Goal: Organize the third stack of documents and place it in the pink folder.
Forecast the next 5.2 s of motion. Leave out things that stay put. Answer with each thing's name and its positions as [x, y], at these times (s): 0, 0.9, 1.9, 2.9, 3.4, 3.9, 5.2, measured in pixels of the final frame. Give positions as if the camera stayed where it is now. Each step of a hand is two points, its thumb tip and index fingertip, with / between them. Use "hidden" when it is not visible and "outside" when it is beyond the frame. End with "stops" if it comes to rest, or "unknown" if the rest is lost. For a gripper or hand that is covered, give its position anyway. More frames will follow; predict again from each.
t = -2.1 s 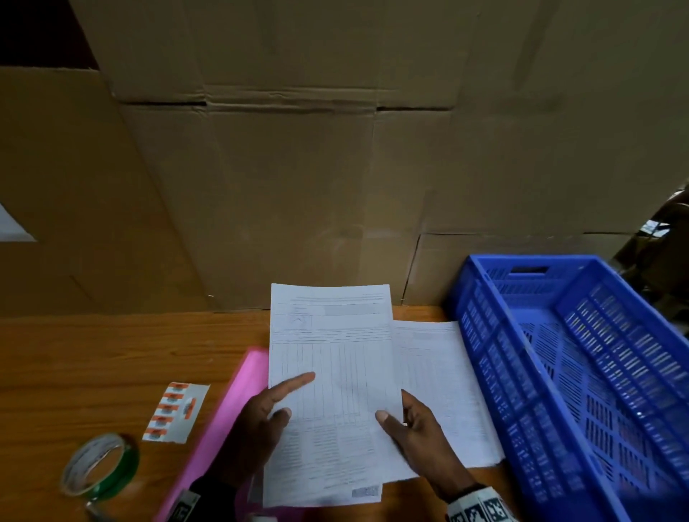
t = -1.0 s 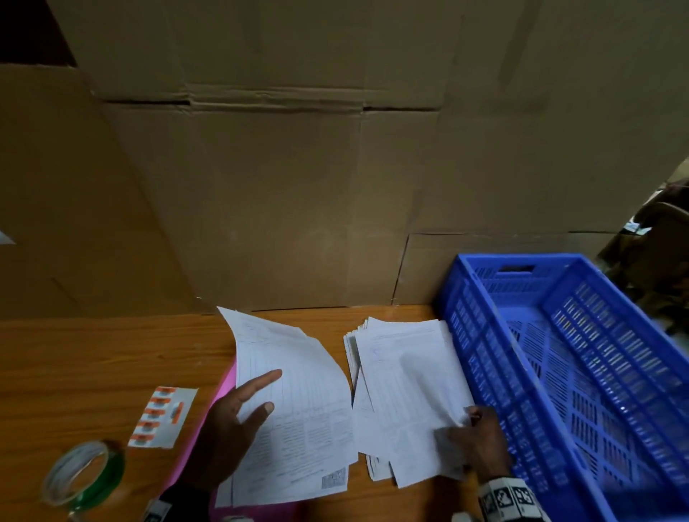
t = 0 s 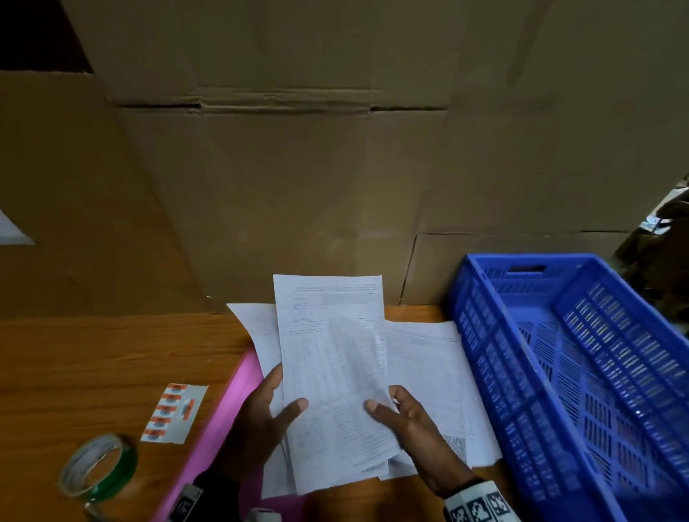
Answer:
gathered stack of printed documents: [307, 409] [277, 428] [280, 387] [292, 378] [289, 381] [295, 383] [296, 385]
creased printed sheet: [334, 382] [280, 438] [277, 379] hidden hidden hidden hidden
printed form with QR code: [431, 382] [417, 395] [373, 359] [295, 365] [291, 368] [299, 370] [298, 375]
sheet with printed tables: hidden hidden [462, 375] [423, 389] [417, 397] [419, 398] [423, 399]
left hand: [313, 392]/[292, 354] [259, 421]/[261, 390] [267, 381]/[274, 354] [259, 388]/[268, 350] [259, 390]/[267, 353] [268, 393]/[272, 354] [266, 390]/[277, 360]
right hand: [369, 401]/[370, 403] [452, 421]/[465, 431] [415, 394]/[411, 378] [405, 406]/[431, 407] [450, 418]/[462, 425] [469, 417]/[472, 419] [482, 412]/[475, 413]

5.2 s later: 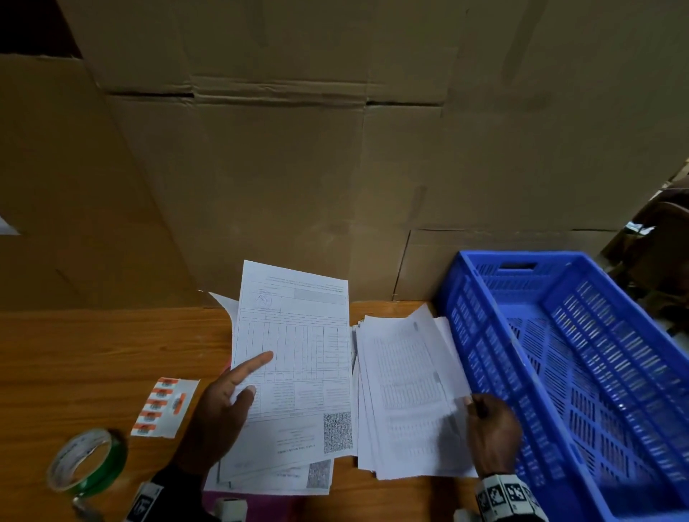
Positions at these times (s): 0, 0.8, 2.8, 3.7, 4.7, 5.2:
gathered stack of printed documents: [289, 379] [293, 378] [296, 385] [308, 379] [298, 375] [294, 376]
sheet with printed tables: [415, 393] [444, 377] [299, 380] hidden hidden hidden
sheet with printed tables: hidden [402, 361] [412, 397] [333, 352] [302, 366] [298, 370]
mostly blank sheet: hidden hidden hidden [433, 373] [415, 399] [429, 351]
left hand: [259, 384]/[270, 354] [268, 381]/[279, 352] [271, 378]/[270, 339] [298, 366]/[295, 337] [274, 369]/[270, 330] [270, 370]/[274, 340]
right hand: [471, 405]/[465, 406] [478, 364]/[475, 363] [468, 405]/[469, 404] [388, 369]/[382, 363] [462, 409]/[461, 410] [489, 360]/[485, 354]

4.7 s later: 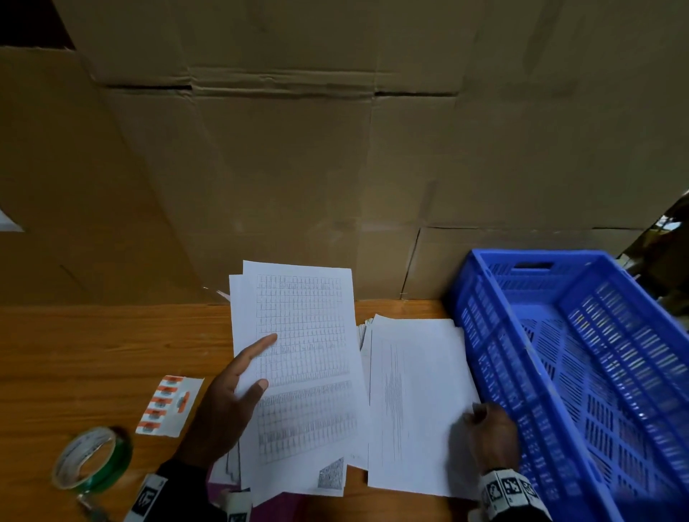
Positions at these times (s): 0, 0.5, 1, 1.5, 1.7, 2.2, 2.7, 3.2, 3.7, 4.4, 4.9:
gathered stack of printed documents: [299, 382] [295, 383] [330, 385] [285, 390] [291, 391] [294, 398] [315, 404] [289, 411] [290, 405] [310, 396] [290, 392]
mostly blank sheet: [422, 404] [438, 357] [344, 378] [286, 384] [292, 388] [298, 397] hidden hidden hidden hidden hidden
printed form with QR code: hidden [408, 457] [408, 457] [411, 397] [415, 399] [430, 354] [325, 399] [293, 407] [294, 403] hidden hidden
printed form with QR code: hidden hidden hidden hidden hidden [407, 458] [407, 458] [413, 397] [421, 371] [321, 382] [294, 384]
invoice sheet with QR code: hidden hidden hidden hidden hidden hidden hidden hidden [426, 451] [426, 451] [420, 394]
left hand: [274, 376]/[270, 334] [270, 377]/[275, 344] [311, 377]/[299, 359] [263, 380]/[236, 319] [268, 384]/[250, 325] [268, 387]/[273, 350] [292, 391]/[280, 367] [268, 398]/[225, 333] [259, 394]/[270, 363] [290, 390]/[282, 357] [264, 393]/[259, 348]
right hand: [471, 416]/[470, 417] [501, 368]/[497, 361] [405, 366]/[401, 361] [432, 425]/[468, 424] [466, 431]/[470, 429] [489, 382]/[489, 370] [387, 396]/[385, 401] [428, 431]/[456, 425] [477, 389]/[471, 382] [370, 398]/[363, 410] [435, 423]/[465, 415]

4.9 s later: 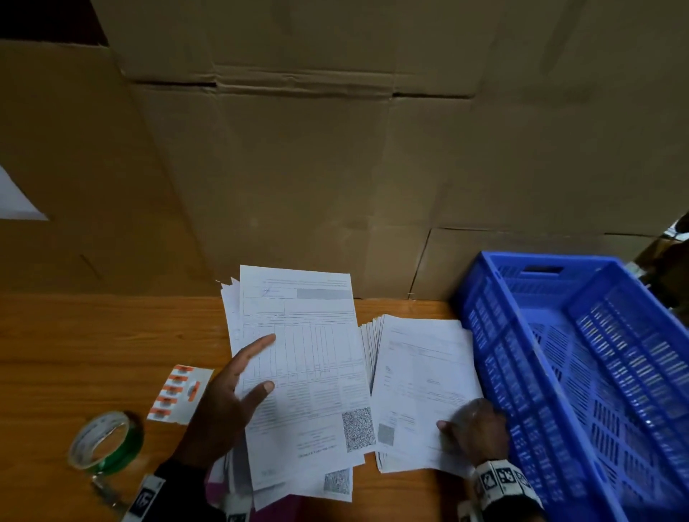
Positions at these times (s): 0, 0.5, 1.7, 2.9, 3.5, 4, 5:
gathered stack of printed documents: [301, 382] [306, 381] [331, 396] [313, 389] [302, 392] [301, 392] [288, 393]
invoice sheet with QR code: [426, 393] [429, 394] [340, 387] [319, 384] hidden hidden hidden
invoice sheet with QR code: hidden hidden [448, 377] [434, 331] [308, 386] [306, 386] [292, 385]
sideways-printed sheet with QR code: hidden hidden hidden [443, 459] [424, 392] [423, 395] [416, 393]
left hand: [277, 382]/[273, 338] [281, 381]/[283, 347] [313, 392]/[304, 366] [285, 373]/[298, 352] [274, 382]/[253, 326] [270, 384]/[262, 334] [252, 388]/[252, 338]
right hand: [441, 421]/[471, 415] [479, 415]/[483, 421] [395, 387]/[391, 388] [471, 363]/[469, 348] [427, 419]/[466, 418] [464, 428]/[466, 428] [439, 414]/[459, 427]

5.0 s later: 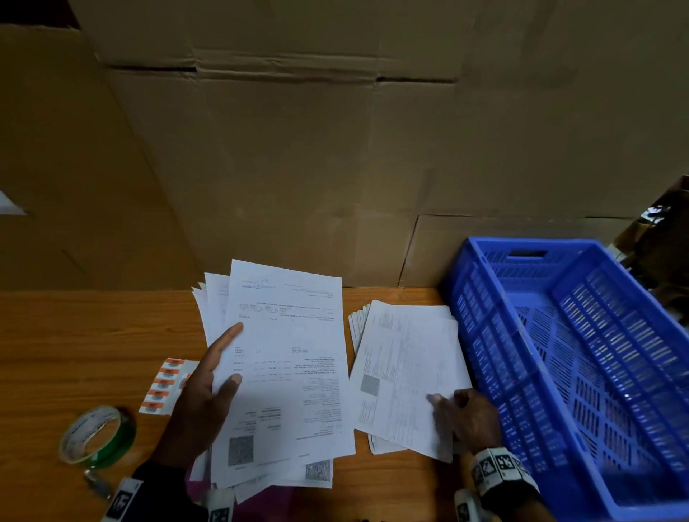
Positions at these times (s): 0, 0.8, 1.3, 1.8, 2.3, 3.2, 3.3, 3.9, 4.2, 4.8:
gathered stack of printed documents: [280, 379] [280, 376] [273, 378] [268, 380] [273, 383] [271, 376] [271, 376] [289, 378] [310, 388] [370, 405]
sideways-printed sheet with QR code: [407, 377] [403, 373] [400, 373] [412, 366] [363, 330] [283, 366] [272, 371] [291, 378] hidden hidden
sideways-printed sheet with QR code: hidden hidden hidden [358, 359] [358, 359] [406, 374] [405, 374] [388, 312] [311, 384] hidden
left hand: [244, 375]/[243, 327] [247, 370]/[246, 326] [242, 375]/[237, 326] [233, 374]/[238, 333] [263, 375]/[267, 349] unknown
right hand: [430, 395]/[449, 407] [413, 406]/[444, 395] [416, 409]/[444, 387] [449, 384]/[455, 388] [421, 341]/[418, 341] [454, 400]/[456, 401] [461, 399]/[465, 395] [449, 347]/[449, 346] [358, 395]/[371, 384] [419, 410]/[421, 377]

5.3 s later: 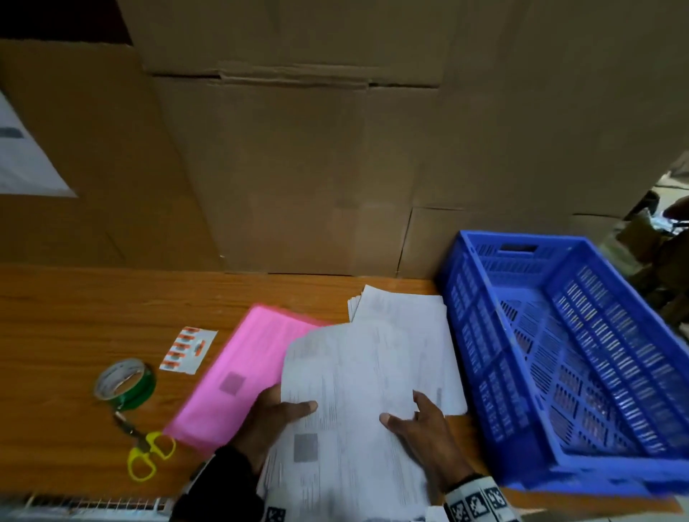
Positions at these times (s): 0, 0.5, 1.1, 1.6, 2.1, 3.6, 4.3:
gathered stack of printed documents: [347, 420] [344, 403] [346, 362] [359, 406] [375, 408] [375, 403] [374, 399]
left hand: [317, 410]/[315, 385] [305, 392]/[292, 351] [306, 382]/[294, 354] [332, 411]/[321, 386] [340, 410]/[330, 383] [351, 436]/[339, 416] [340, 404]/[326, 374]
right hand: [380, 417]/[393, 398] [376, 412]/[391, 375] [380, 396]/[392, 376] [382, 414]/[401, 387] [410, 416]/[425, 393] [382, 440]/[397, 413] [413, 416]/[427, 387]

